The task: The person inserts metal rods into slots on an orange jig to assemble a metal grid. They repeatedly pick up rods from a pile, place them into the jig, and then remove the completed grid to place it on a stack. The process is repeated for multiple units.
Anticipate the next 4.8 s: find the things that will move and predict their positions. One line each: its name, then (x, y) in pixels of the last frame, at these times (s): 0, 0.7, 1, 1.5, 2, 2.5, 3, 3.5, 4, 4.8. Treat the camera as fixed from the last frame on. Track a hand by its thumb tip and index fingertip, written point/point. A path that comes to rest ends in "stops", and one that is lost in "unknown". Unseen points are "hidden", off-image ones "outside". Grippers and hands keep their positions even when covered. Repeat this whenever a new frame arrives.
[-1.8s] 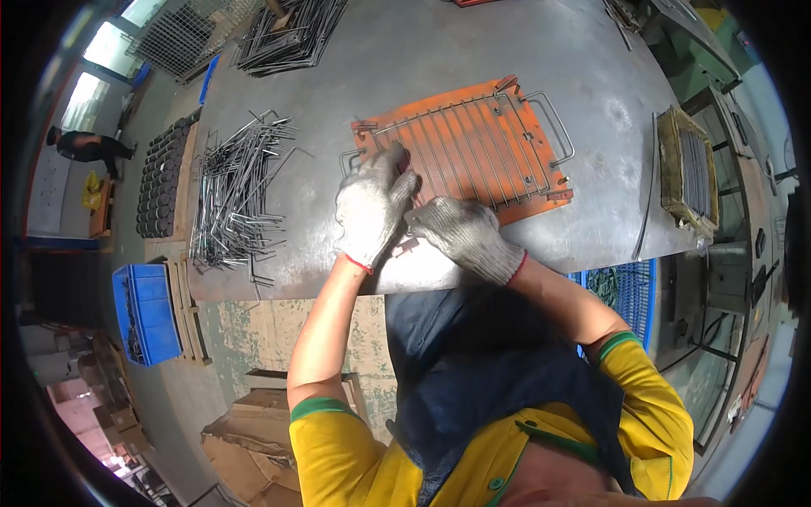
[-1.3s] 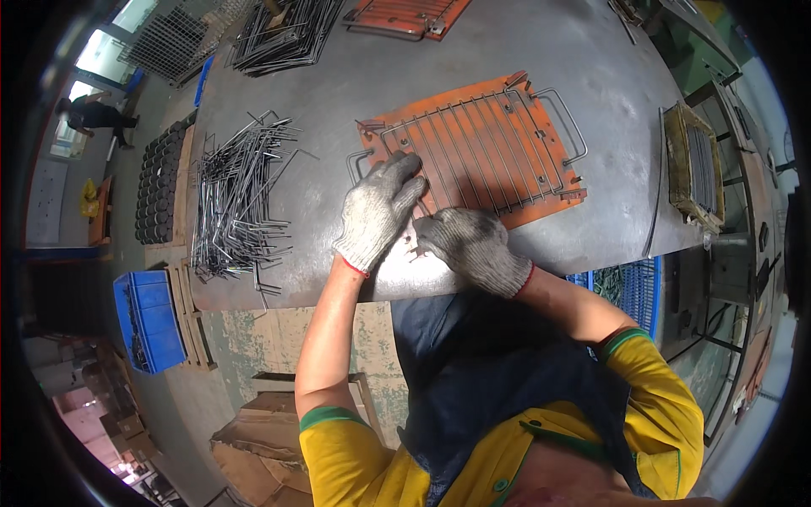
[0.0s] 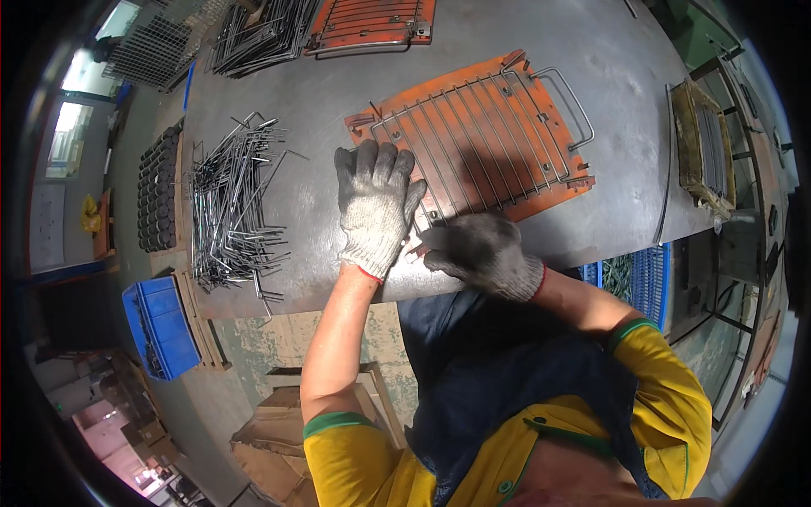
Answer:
orange jig with wire grid: (466, 147) (466, 147) (466, 147) (472, 150) (506, 129) outside stops
orange jig with wire frame: (374, 20) (374, 20) (374, 20) (374, 20) (374, 20) (374, 1) (404, 68) (428, 156) (418, 156) (420, 144)
left hand: (420, 185)/(406, 159) (342, 164)/(306, 142) (349, 142)/(332, 111) (350, 140)/(319, 115) (388, 176)/(414, 186) (425, 33)/(395, 27) (452, 144)/(427, 145) (409, 261)/(393, 243) (342, 208)/(317, 197) (327, 172)/(314, 156)
right hand: (424, 263)/(425, 237) (561, 208)/(555, 189) (592, 209)/(589, 193) (577, 210)/(575, 194) (600, 227)/(599, 208) (596, 234)/(597, 210) (626, 199)/(626, 179) (684, 139)/(683, 136) (699, 134)/(696, 141) (713, 133)/(708, 139)

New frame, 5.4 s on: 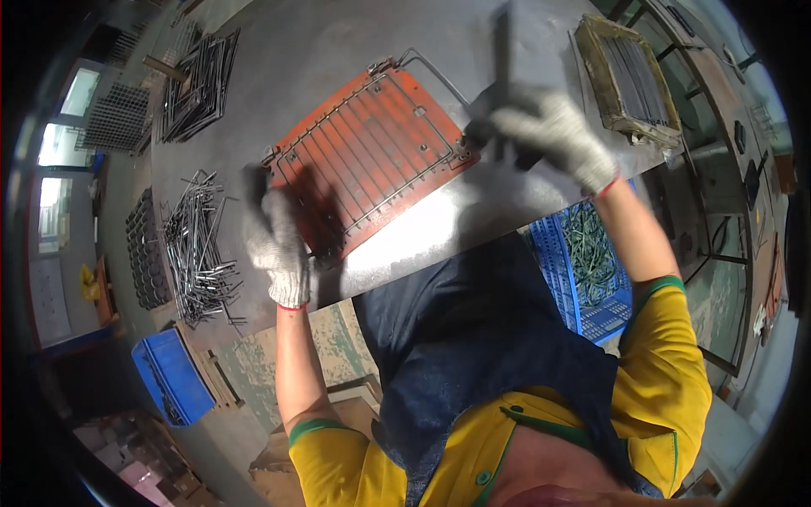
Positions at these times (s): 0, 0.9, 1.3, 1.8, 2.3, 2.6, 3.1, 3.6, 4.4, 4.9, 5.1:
bundle of straight metal rods: (503, 79) (407, 172) (391, 167) (387, 122) (393, 137) (403, 146) (377, 157) (398, 144) (377, 154) stops
left hand: (287, 189)/(259, 172) (424, 179)/(423, 160) (415, 158)/(424, 158) (378, 107)/(396, 115) (398, 118)/(386, 99) (408, 124)/(391, 95) (381, 158)/(376, 123) (428, 121)/(423, 116) (406, 131)/(390, 101) (415, 122)/(406, 91) (391, 144)/(383, 112)
right hand: (495, 109)/(479, 106) (420, 199)/(405, 189) (420, 214)/(410, 206) (401, 183)/(383, 161) (410, 185)/(392, 169) (457, 109)/(458, 95) stops

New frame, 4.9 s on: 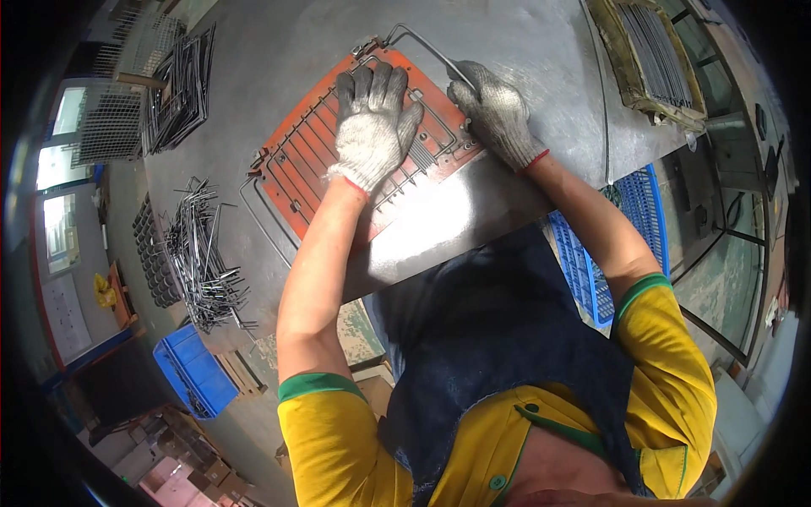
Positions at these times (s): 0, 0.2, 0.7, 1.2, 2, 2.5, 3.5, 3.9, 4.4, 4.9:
bundle of straight metal rods: (376, 142) (381, 142) (372, 144) (360, 147) (357, 154) (358, 148) (382, 162) stops
left hand: (412, 108)/(400, 75) (388, 135)/(375, 100) (403, 119)/(395, 85) (380, 144)/(366, 108) (333, 188)/(315, 155) (346, 157)/(325, 123) (291, 153)/(287, 147) (305, 128)/(294, 133) (438, 92)/(447, 76) (245, 198)/(231, 189)
right hand: (451, 93)/(452, 69) (454, 88)/(458, 70) (451, 88)/(456, 69) (458, 86)/(456, 71) (463, 80)/(464, 65) (469, 80)/(467, 65) (500, 110)/(498, 94) (510, 106)/(509, 83) (503, 109)/(484, 73) (654, 36)/(657, 24)

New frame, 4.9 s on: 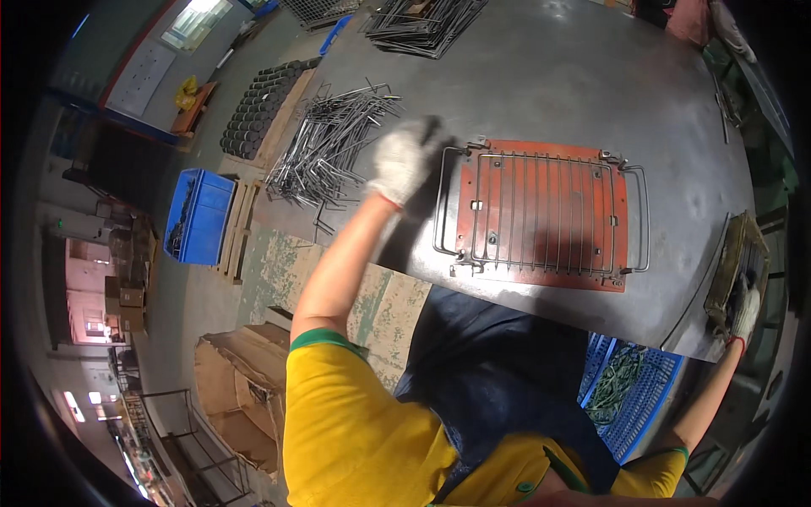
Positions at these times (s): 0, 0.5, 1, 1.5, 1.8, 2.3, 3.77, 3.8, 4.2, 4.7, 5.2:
metal rod with bent ends: hidden (351, 91) (473, 131) (580, 200) (604, 219) stops
metal rod with bent ends: hidden hidden hidden hidden hidden hidden hidden hidden (292, 97) (488, 207) (497, 208)
left hand: (449, 140)/(439, 124) (367, 105)/(361, 97) (451, 100)/(468, 101) (594, 171)/(606, 178) (614, 189)/(618, 197) (613, 220)/(607, 199) (336, 114)/(327, 114) (332, 120)/(325, 119) (305, 91)/(317, 98) (496, 201)/(506, 215) (510, 202)/(517, 220)
right hand: (752, 273)/(759, 267) (737, 249)/(742, 238) (610, 234)/(598, 220) (617, 272)/(598, 262) (640, 268)/(625, 260) (607, 275)/(608, 267) (638, 270)/(649, 252) (638, 270)/(649, 252) (653, 273)/(659, 254) (494, 267)/(502, 240) (531, 258)/(520, 248)

